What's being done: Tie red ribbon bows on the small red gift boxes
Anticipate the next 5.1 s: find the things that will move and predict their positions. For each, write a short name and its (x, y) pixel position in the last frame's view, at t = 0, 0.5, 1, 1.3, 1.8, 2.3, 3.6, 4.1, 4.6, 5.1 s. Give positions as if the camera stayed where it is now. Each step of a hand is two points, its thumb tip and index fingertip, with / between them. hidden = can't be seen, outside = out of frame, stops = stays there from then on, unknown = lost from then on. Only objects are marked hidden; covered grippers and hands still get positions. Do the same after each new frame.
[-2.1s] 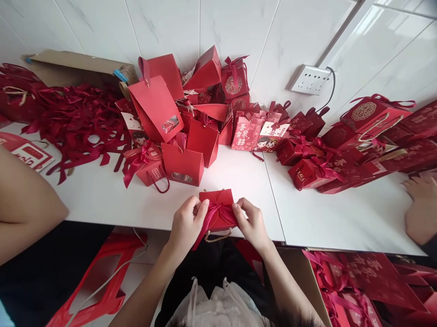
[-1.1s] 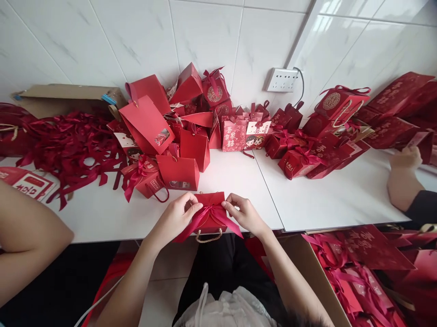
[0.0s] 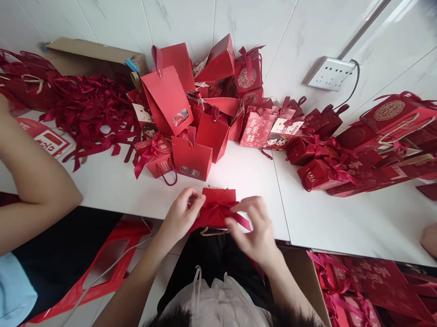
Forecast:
left hand: (204, 196)/(200, 204) (208, 199)/(207, 204) (214, 204)/(211, 201) (218, 205)/(219, 204) (219, 206)/(220, 208) (218, 207)/(228, 210) (205, 203)/(207, 205) (208, 197)/(194, 211) (206, 196)/(196, 208) (211, 200)/(204, 210)
right hand: (226, 218)/(228, 214) (215, 230)/(208, 231) (221, 245)/(208, 241) (211, 257)/(203, 254) (252, 220)/(254, 229) (238, 228)/(236, 246) (235, 197)/(239, 209) (233, 198)/(237, 209) (234, 199)/(241, 213) (234, 200)/(242, 214)

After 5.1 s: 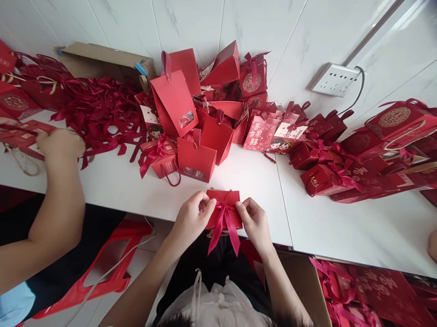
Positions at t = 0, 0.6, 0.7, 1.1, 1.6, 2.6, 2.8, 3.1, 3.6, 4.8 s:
red gift box with gold rope handle: (223, 210) (224, 209) (224, 210) (225, 210) (228, 213) (379, 261) outside outside outside hidden
left hand: (214, 200)/(207, 210) (211, 200)/(203, 212) (211, 200)/(203, 212) (211, 200)/(206, 206) (222, 219)/(225, 225) (262, 202)/(258, 208) (283, 240)/(290, 230) (268, 225)/(292, 230) (270, 226)/(293, 231) (281, 247)/(288, 236)
right hand: (237, 201)/(245, 216) (238, 199)/(243, 214) (239, 198)/(242, 213) (252, 227)/(250, 195) (229, 236)/(256, 194) outside/(400, 253) outside/(419, 272) outside outside unknown

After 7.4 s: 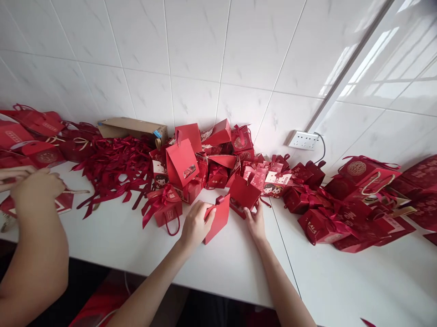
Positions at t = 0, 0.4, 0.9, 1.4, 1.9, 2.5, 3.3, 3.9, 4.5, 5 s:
red tapered gift box with window: (217, 217) (225, 233) (216, 238) stops
left hand: (212, 207)/(213, 210) (244, 260)/(247, 247) (216, 215)/(216, 221) (215, 216)/(217, 223) (216, 216)/(216, 225) (216, 216)/(217, 225) (218, 223)/(216, 226) (217, 219)/(215, 220) (216, 225)/(223, 220) (216, 223)/(223, 219)
right hand: (246, 206)/(256, 196) (236, 225)/(235, 215) (225, 221)/(225, 221) (225, 225)/(219, 223) (225, 226)/(222, 227) (225, 224)/(221, 222) stops

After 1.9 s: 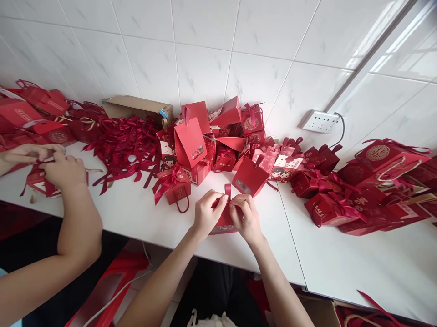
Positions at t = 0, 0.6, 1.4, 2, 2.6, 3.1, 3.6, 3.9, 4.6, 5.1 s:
left hand: (225, 195)/(224, 203) (224, 195)/(225, 203) (226, 202)/(224, 205) (225, 198)/(223, 199) (224, 203)/(231, 199) (225, 201)/(231, 198) (223, 202)/(229, 199) (224, 203)/(230, 200) (225, 203)/(229, 200) (225, 203)/(224, 190)

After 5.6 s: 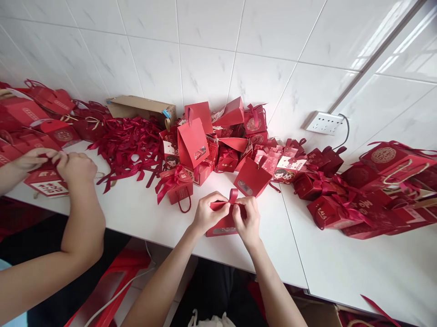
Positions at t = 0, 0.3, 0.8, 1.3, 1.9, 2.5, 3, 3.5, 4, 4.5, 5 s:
red tapered gift box with window: (223, 219) (224, 219) (223, 219) (222, 219) (218, 223) (234, 210) (219, 176) (208, 175) stops
left hand: (228, 204)/(227, 207) (227, 204)/(226, 208) (227, 204)/(226, 209) (227, 204)/(226, 209) (227, 206)/(225, 210) (220, 230)/(214, 203) (215, 227)/(221, 222) (214, 228)/(221, 222) (214, 227)/(222, 224) (176, 192)/(161, 177) (173, 193)/(158, 181)
right hand: (237, 205)/(234, 206) (234, 204)/(234, 207) (237, 205)/(233, 206) (239, 205)/(233, 207) (238, 206)/(233, 208) (243, 214)/(247, 205) (215, 190)/(225, 187) (211, 189)/(214, 188) (210, 190)/(214, 195) (215, 200)/(216, 206) (214, 200)/(216, 206)

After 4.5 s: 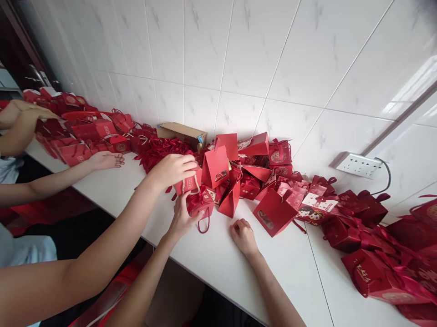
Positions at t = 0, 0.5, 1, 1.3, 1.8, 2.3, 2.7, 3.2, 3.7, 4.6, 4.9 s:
red printed gift box with bow and red cord handles: (200, 202) (200, 204) (226, 222) (228, 222) (243, 250) (243, 251) (243, 252) (244, 253) (242, 253) (247, 258) (249, 260)
left hand: (201, 208)/(190, 191) (196, 208)/(186, 194) (219, 236)/(206, 216) (218, 217)/(213, 205) (238, 236)/(236, 220) (236, 230)/(230, 239) (238, 237)/(236, 233) (237, 241)/(234, 238) (239, 286)/(232, 285) (206, 191)/(208, 205) (250, 194)/(247, 195)
right hand: (234, 225)/(234, 230) (233, 224)/(234, 231) (243, 215)/(240, 226) (251, 220)/(244, 227) (254, 254)/(266, 261) (262, 238)/(268, 265) (262, 244)/(267, 268) (264, 245)/(271, 271) (253, 274)/(254, 296) (340, 230)/(326, 240) (297, 203)/(267, 199)

